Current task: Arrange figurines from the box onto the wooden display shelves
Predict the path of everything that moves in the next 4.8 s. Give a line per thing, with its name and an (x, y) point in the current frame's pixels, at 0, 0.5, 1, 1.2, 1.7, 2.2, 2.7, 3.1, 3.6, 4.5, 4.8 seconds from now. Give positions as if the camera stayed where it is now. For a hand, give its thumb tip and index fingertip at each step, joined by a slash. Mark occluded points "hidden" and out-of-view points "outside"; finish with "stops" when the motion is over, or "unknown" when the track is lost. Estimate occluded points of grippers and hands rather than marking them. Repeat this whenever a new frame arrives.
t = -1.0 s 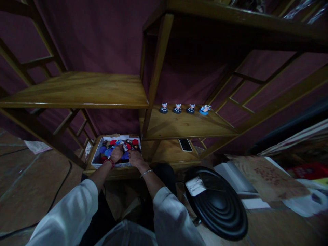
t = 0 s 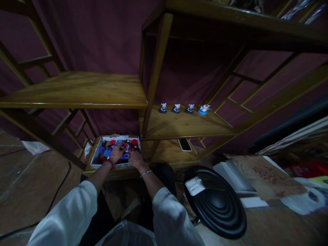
small purple and white figurine: (127, 147) (126, 147) (126, 148) (127, 148) (126, 147) (124, 149) (122, 150) (122, 151) (121, 151) (124, 151) (125, 152)
left hand: (124, 149)/(125, 144) (126, 150)/(127, 146) (125, 150)/(126, 146) (125, 149)/(126, 145) (124, 149)/(126, 144) (122, 151)/(125, 144) stops

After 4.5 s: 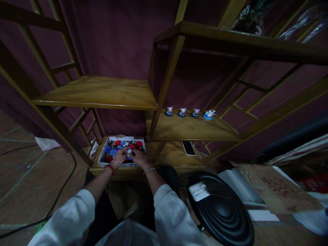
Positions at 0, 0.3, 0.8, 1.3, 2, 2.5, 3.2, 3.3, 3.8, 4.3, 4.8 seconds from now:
small purple and white figurine: (129, 152) (130, 152) (133, 150) (134, 150) (135, 149) (135, 150) (134, 151) (134, 151) (134, 151) (137, 150) (137, 151)
left hand: (127, 153)/(130, 148) (127, 153)/(131, 149) (129, 156)/(132, 155) stops
right hand: (130, 155)/(130, 154) (130, 154)/(131, 153) (133, 152)/(134, 148) (134, 151)/(136, 148) (135, 151)/(136, 147) (135, 151)/(135, 146) (135, 152)/(135, 147) (134, 152)/(135, 147) (134, 152)/(134, 147) (135, 152)/(135, 148) (136, 151)/(137, 149)

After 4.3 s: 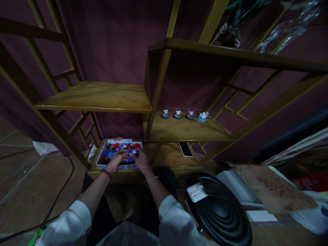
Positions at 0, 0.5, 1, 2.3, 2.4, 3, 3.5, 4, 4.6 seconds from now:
left hand: (127, 153)/(127, 152) (129, 154)/(130, 148) (130, 157)/(130, 150) (130, 157)/(130, 151) stops

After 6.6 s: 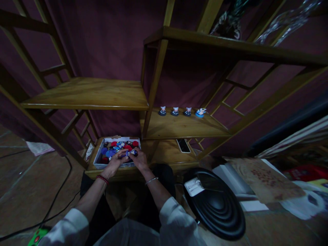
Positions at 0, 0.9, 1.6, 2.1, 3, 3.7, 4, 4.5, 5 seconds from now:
small purple and white figurine: (131, 153) (130, 154) (131, 153) (131, 153) (131, 152) (133, 152) (136, 153) (141, 155) (151, 157)
left hand: (129, 158)/(128, 151) (129, 157)/(128, 151) (129, 157)/(128, 151) (130, 158)/(128, 151) (129, 156)/(128, 150) (131, 155)/(130, 150) (133, 158)/(132, 152) (140, 161)/(139, 153) (150, 162)/(149, 154)
right hand: (130, 154)/(131, 151) (130, 155)/(130, 150) (131, 154)/(129, 149) (131, 154)/(131, 149) (131, 153)/(132, 147) (135, 153)/(134, 146) (137, 154)/(137, 147) (143, 157)/(141, 150) (152, 158)/(152, 151)

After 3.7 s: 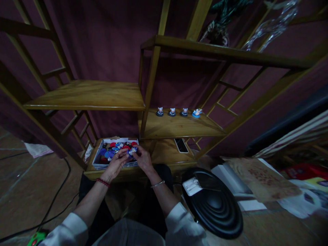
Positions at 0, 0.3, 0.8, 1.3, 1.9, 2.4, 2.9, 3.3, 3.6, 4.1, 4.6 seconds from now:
small purple and white figurine: (132, 152) (134, 152) (139, 155) (149, 156) (163, 154) (171, 144) (174, 133) (172, 126) (169, 123) (163, 119) (158, 118)
left hand: (129, 155)/(128, 150) (132, 157)/(130, 151) (138, 161)/(137, 153) (147, 161)/(147, 153) (161, 160)/(160, 152) (170, 151)/(168, 145) (173, 140)/(171, 134) (171, 131)/(172, 127) (168, 129)/(168, 123) (163, 131)/(163, 122) (161, 130)/(162, 121)
right hand: (133, 153)/(132, 146) (135, 154)/(135, 147) (141, 157)/(139, 150) (149, 157)/(149, 150) (163, 156)/(163, 148) (173, 148)/(172, 140) (173, 141)/(174, 129) (171, 134)/(171, 123) (169, 129)/(169, 119) (163, 125)/(164, 114) (161, 124)/(160, 113)

